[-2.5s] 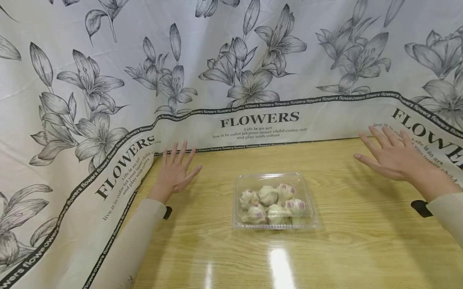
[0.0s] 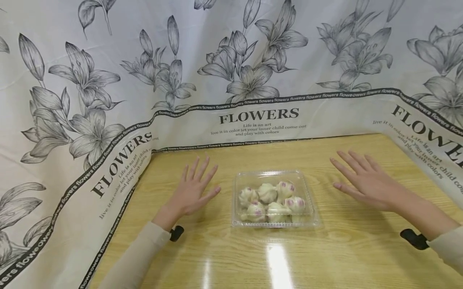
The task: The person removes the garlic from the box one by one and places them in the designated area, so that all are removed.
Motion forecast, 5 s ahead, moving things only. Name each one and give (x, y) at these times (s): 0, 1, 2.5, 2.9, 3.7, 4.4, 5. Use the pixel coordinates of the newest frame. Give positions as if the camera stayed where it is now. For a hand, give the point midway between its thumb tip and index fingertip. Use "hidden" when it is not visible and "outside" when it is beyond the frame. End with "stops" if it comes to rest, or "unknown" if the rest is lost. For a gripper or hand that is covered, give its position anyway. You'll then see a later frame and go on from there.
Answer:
left hand: (225, 176) (228, 185) (240, 210) stops

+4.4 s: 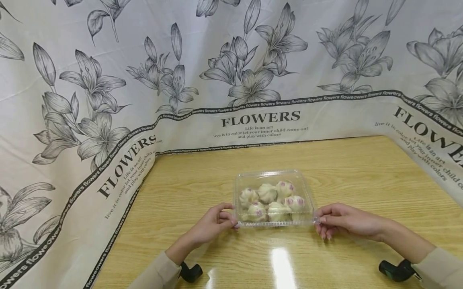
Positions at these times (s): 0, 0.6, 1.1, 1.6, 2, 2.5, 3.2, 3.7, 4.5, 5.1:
left hand: (243, 213) (243, 213) (243, 212) (242, 213) (240, 215) (240, 218) (243, 224) stops
right hand: (323, 222) (323, 222) (322, 223) (322, 222) (320, 222) (321, 222) (320, 221) (317, 209) stops

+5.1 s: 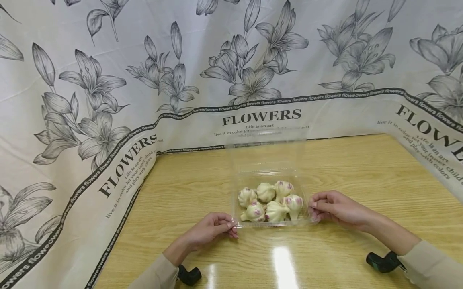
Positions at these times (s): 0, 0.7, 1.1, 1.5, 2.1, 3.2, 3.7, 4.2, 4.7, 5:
left hand: (243, 226) (240, 206) (244, 202) (246, 199) (243, 193) stops
right hand: (316, 206) (316, 204) (314, 198) (314, 194) (308, 191) (301, 195) (299, 196) (294, 200) (296, 204) (297, 205)

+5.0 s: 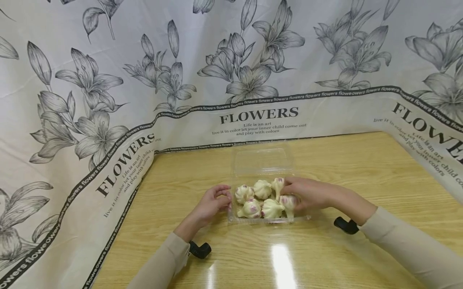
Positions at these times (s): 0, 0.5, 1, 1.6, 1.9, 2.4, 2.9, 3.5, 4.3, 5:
white garlic bulb with purple marks: (288, 202) (288, 201) (290, 197) (293, 192) (297, 190) (301, 188) (307, 185) (314, 180) (323, 164) (321, 163)
right hand: (294, 203) (298, 207) (293, 196) (294, 190) (297, 190) (304, 190) (310, 186) (318, 180) (325, 164) (324, 161)

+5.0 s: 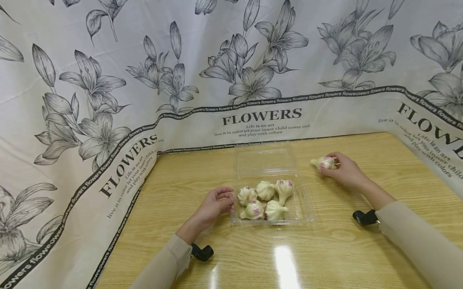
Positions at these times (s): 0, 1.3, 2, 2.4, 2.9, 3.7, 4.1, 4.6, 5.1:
right hand: (329, 163) (325, 163) (332, 163) (334, 164) (324, 170) (307, 181) (299, 183) (293, 186) (293, 189)

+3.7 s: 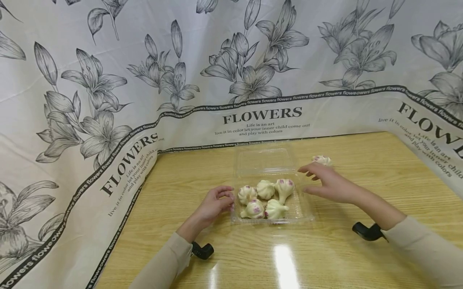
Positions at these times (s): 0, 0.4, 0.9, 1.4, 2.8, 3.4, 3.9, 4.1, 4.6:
white garlic bulb with purple marks: (285, 187) (285, 187) (285, 187) (283, 191) (284, 193) (294, 183) (306, 178) (310, 179) (317, 176)
right hand: (307, 180) (299, 182) (293, 185) (293, 188) (291, 193) (300, 183) (311, 181) (313, 179) (321, 178)

